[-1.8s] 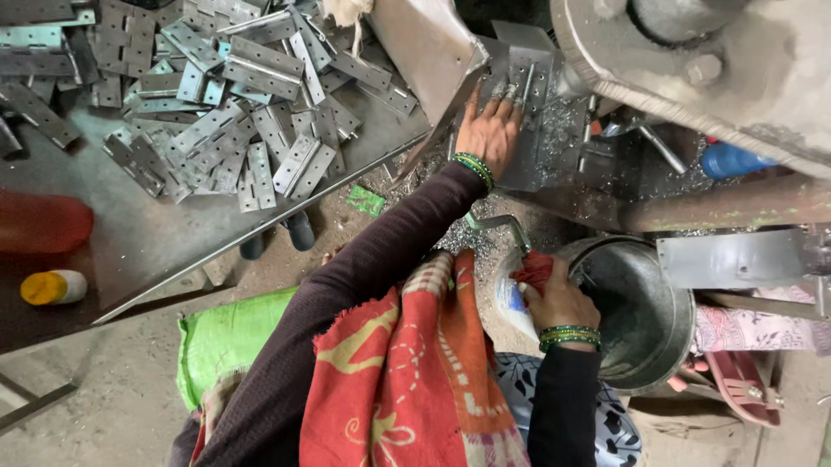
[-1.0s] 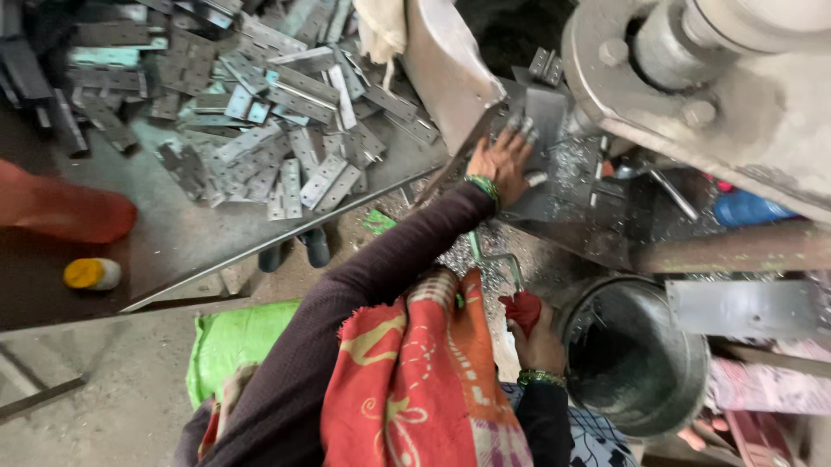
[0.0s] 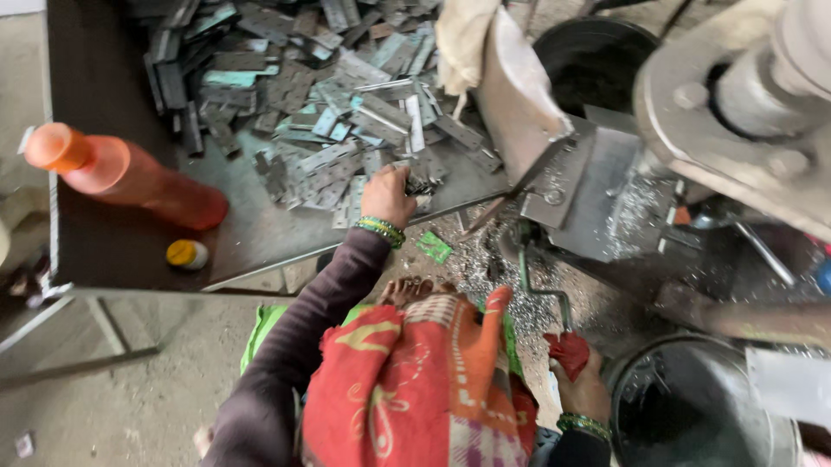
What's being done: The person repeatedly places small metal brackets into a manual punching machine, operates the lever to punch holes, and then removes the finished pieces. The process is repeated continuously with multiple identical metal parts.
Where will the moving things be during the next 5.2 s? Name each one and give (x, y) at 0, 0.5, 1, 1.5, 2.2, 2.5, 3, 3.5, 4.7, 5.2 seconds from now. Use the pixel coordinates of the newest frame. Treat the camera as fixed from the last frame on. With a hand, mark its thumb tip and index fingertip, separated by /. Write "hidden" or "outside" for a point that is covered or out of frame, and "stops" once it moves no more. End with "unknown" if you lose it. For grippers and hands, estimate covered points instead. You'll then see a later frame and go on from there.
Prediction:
metal crank lever with red cloth grip: (569, 349) (573, 348) (592, 347) (582, 352) (590, 348) (572, 352) (588, 350) (590, 347) (571, 352) (590, 349)
steel hinge: (418, 179) (609, 232) (604, 221) (601, 213) (598, 214) (606, 203) (609, 188) (611, 180) hidden hidden
steel hinge: (422, 187) hidden hidden hidden hidden hidden hidden hidden (605, 242) (589, 228)
left hand: (412, 194)/(409, 178) (589, 210)/(597, 187) (586, 240)/(593, 199) (595, 245)/(600, 197) (572, 238)/(591, 203) (580, 230)/(597, 196) (587, 215)/(602, 185) (591, 206)/(606, 178) (603, 250)/(604, 231) (579, 261)/(582, 216)
right hand: (552, 362)/(592, 346) (558, 362)/(597, 346) (580, 369)/(621, 353) (569, 364)/(608, 351) (575, 371)/(612, 358) (554, 363)/(595, 345) (570, 366)/(609, 352) (579, 375)/(614, 357) (556, 369)/(593, 355) (571, 372)/(610, 361)

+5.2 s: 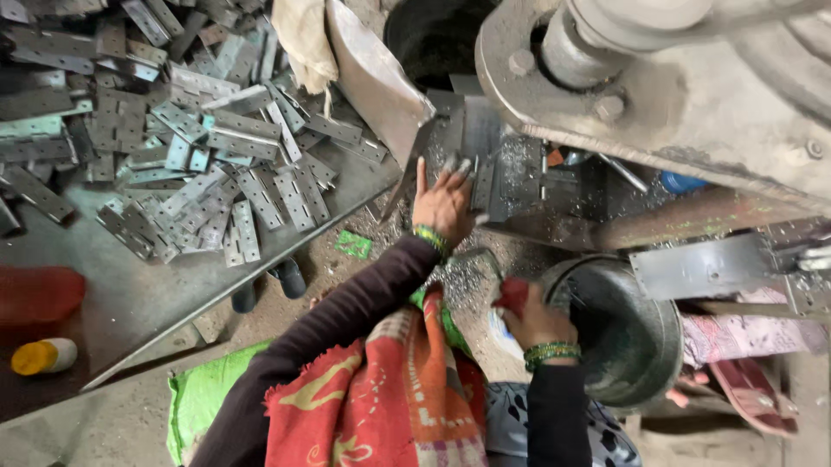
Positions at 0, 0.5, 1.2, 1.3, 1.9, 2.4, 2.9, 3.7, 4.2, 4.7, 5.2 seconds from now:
metal crank lever with red cloth grip: (512, 292) (500, 304) (510, 295) (510, 294) (508, 300) (514, 293) (511, 298) (503, 304) (500, 298) (497, 300) (494, 304)
steel hinge: (476, 183) (477, 173) (482, 159) (484, 163) (482, 159) (483, 145) (485, 138) (479, 76) hidden hidden hidden
steel hinge: (301, 196) (301, 196) (301, 196) (301, 196) (301, 196) (301, 196) (301, 196) (301, 196) (296, 190) (291, 183) (389, 191)
left hand: (478, 216)/(469, 173) (484, 209)/(473, 167) (467, 193)/(472, 168) (466, 193)/(474, 165) (469, 190)/(472, 166) (467, 179)/(473, 152) (474, 175)/(476, 151) (494, 175)/(489, 136) (320, 191)/(294, 172) (287, 186)/(280, 165) (386, 199)/(390, 183)
right hand: (501, 319)/(530, 297) (489, 322)/(514, 292) (509, 320)/(532, 289) (509, 321)/(532, 293) (498, 321)/(525, 289) (512, 324)/(535, 293) (510, 328)/(534, 300) (496, 326)/(522, 294) (490, 318)/(515, 290) (485, 320)/(514, 291) (486, 323)/(513, 298)

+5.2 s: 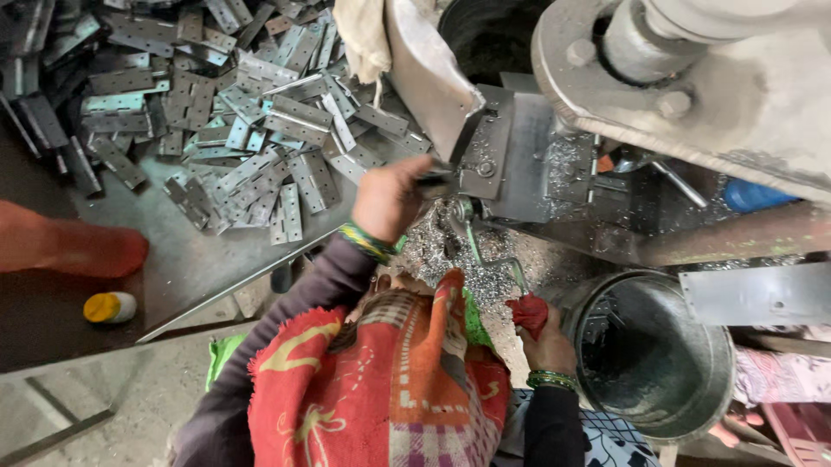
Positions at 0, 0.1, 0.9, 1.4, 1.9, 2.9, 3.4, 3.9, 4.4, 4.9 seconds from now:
metal crank lever with red cloth grip: (528, 310) (529, 311) (546, 306) (551, 302) (554, 297) (551, 298) (544, 305) (539, 310) (545, 305) (556, 296)
steel hinge: (435, 183) (492, 177) (529, 174) (528, 177) (531, 165) (528, 158) (529, 158) (532, 159) (529, 160) (524, 156)
left hand: (431, 191)/(437, 175) (482, 197)/(495, 184) (516, 202)/(521, 170) (512, 205)/(518, 177) (513, 197)/(522, 162) (512, 193)/(519, 163) (512, 193)/(518, 169) (512, 192)/(521, 163) (513, 191)/(519, 164) (521, 203)/(523, 159)
right hand: (518, 328)/(549, 305) (518, 329)/(549, 303) (531, 317)/(562, 295) (540, 317)/(567, 303) (543, 316)/(572, 300) (541, 315)/(568, 299) (529, 316)/(562, 294) (526, 320)/(557, 303) (532, 322)/(558, 302) (543, 310)/(572, 293)

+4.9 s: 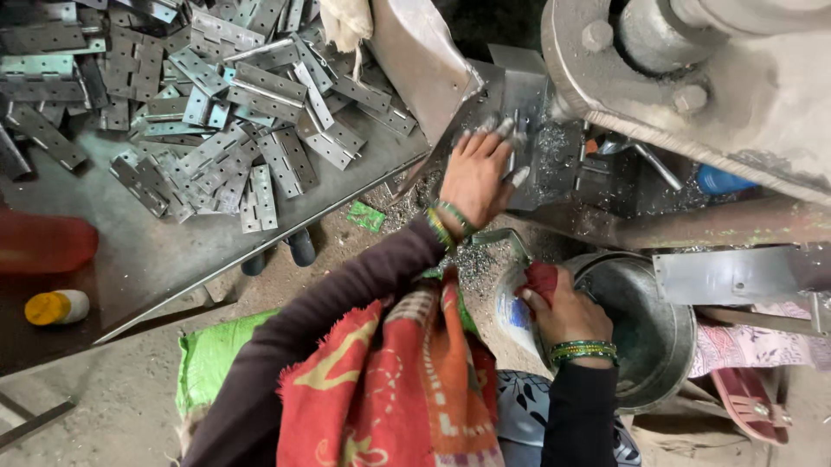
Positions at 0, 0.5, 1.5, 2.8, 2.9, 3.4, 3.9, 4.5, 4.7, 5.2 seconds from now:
metal crank lever with red cloth grip: (539, 278) (532, 284) (512, 294) stops
steel hinge: (514, 136) (517, 129) (524, 108) hidden hidden hidden hidden hidden hidden hidden
steel hinge: hidden hidden hidden (509, 158) (509, 165) (511, 150) (511, 150) (516, 136) (516, 135) (518, 123)
left hand: (509, 186)/(512, 140) (496, 164)/(508, 132) (503, 143)/(513, 110) (505, 209)/(512, 177) (500, 196)/(506, 154) (514, 183)/(505, 137) (499, 189)/(502, 144) (495, 174)/(506, 142) (493, 166)/(504, 135) (499, 162)/(509, 129)
right hand: (527, 292)/(555, 275) (519, 298)/(548, 273) (501, 308)/(533, 284) (501, 304)/(531, 281) (500, 303)/(531, 277) (500, 298)/(530, 277) (496, 301)/(526, 279) (499, 302)/(531, 282) (506, 307)/(534, 283) (500, 301)/(530, 282)

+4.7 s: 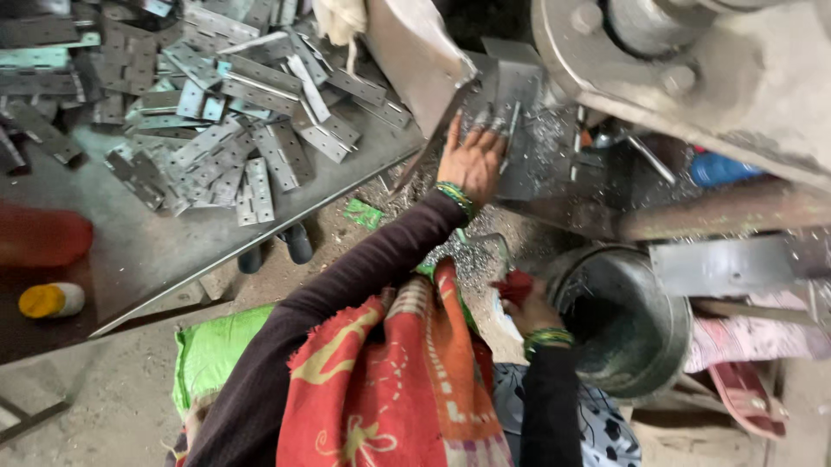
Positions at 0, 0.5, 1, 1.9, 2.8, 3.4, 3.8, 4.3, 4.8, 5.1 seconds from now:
steel hinge: (512, 130) (514, 119) (516, 102) (514, 74) hidden hidden hidden hidden hidden hidden
steel hinge: (262, 88) (262, 88) (262, 88) (262, 88) (277, 79) (499, 157) (511, 159) (503, 145) (507, 144) (511, 137)
steel hinge: (308, 88) (308, 88) (308, 88) (308, 88) (305, 65) hidden hidden hidden hidden hidden
left hand: (489, 161)/(500, 130) (495, 157)/(504, 124) (503, 132)/(507, 111) (503, 152)/(507, 115) (321, 101)/(324, 104) (492, 147)/(488, 113) (515, 191)/(508, 137) (494, 173)/(502, 138) (497, 176)/(508, 140) (486, 169)/(497, 141)

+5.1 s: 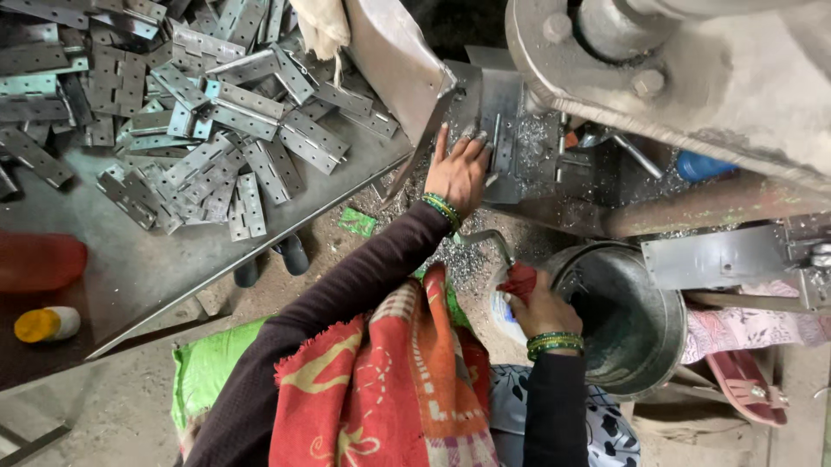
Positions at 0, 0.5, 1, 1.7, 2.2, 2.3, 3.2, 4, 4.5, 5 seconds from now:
metal crank lever with red cloth grip: (518, 279) (516, 280) (509, 287) (516, 281) (505, 283) (504, 282) (501, 286) (515, 283) (507, 289) (500, 286)
steel hinge: (497, 143) (497, 130) (499, 118) (501, 109) hidden hidden hidden hidden hidden hidden
steel hinge: hidden hidden hidden hidden (500, 188) (509, 170) (494, 148) (496, 133) (500, 121) (500, 102)
left hand: (475, 174)/(486, 146) (480, 168)/(487, 132) (486, 141)/(493, 119) (497, 152)/(492, 112) (493, 195)/(507, 183) (507, 178)/(512, 156) (486, 176)/(486, 144) (477, 170)/(488, 138) (485, 149)/(492, 122) (484, 148)/(490, 127)
right hand: (514, 302)/(541, 281) (508, 300)/(534, 283) (498, 305)/(524, 280) (512, 306)/(538, 278) (494, 299)/(525, 276) (493, 300)/(523, 273) (491, 297)/(519, 274) (506, 299)/(535, 276) (493, 304)/(523, 276) (488, 302)/(520, 283)

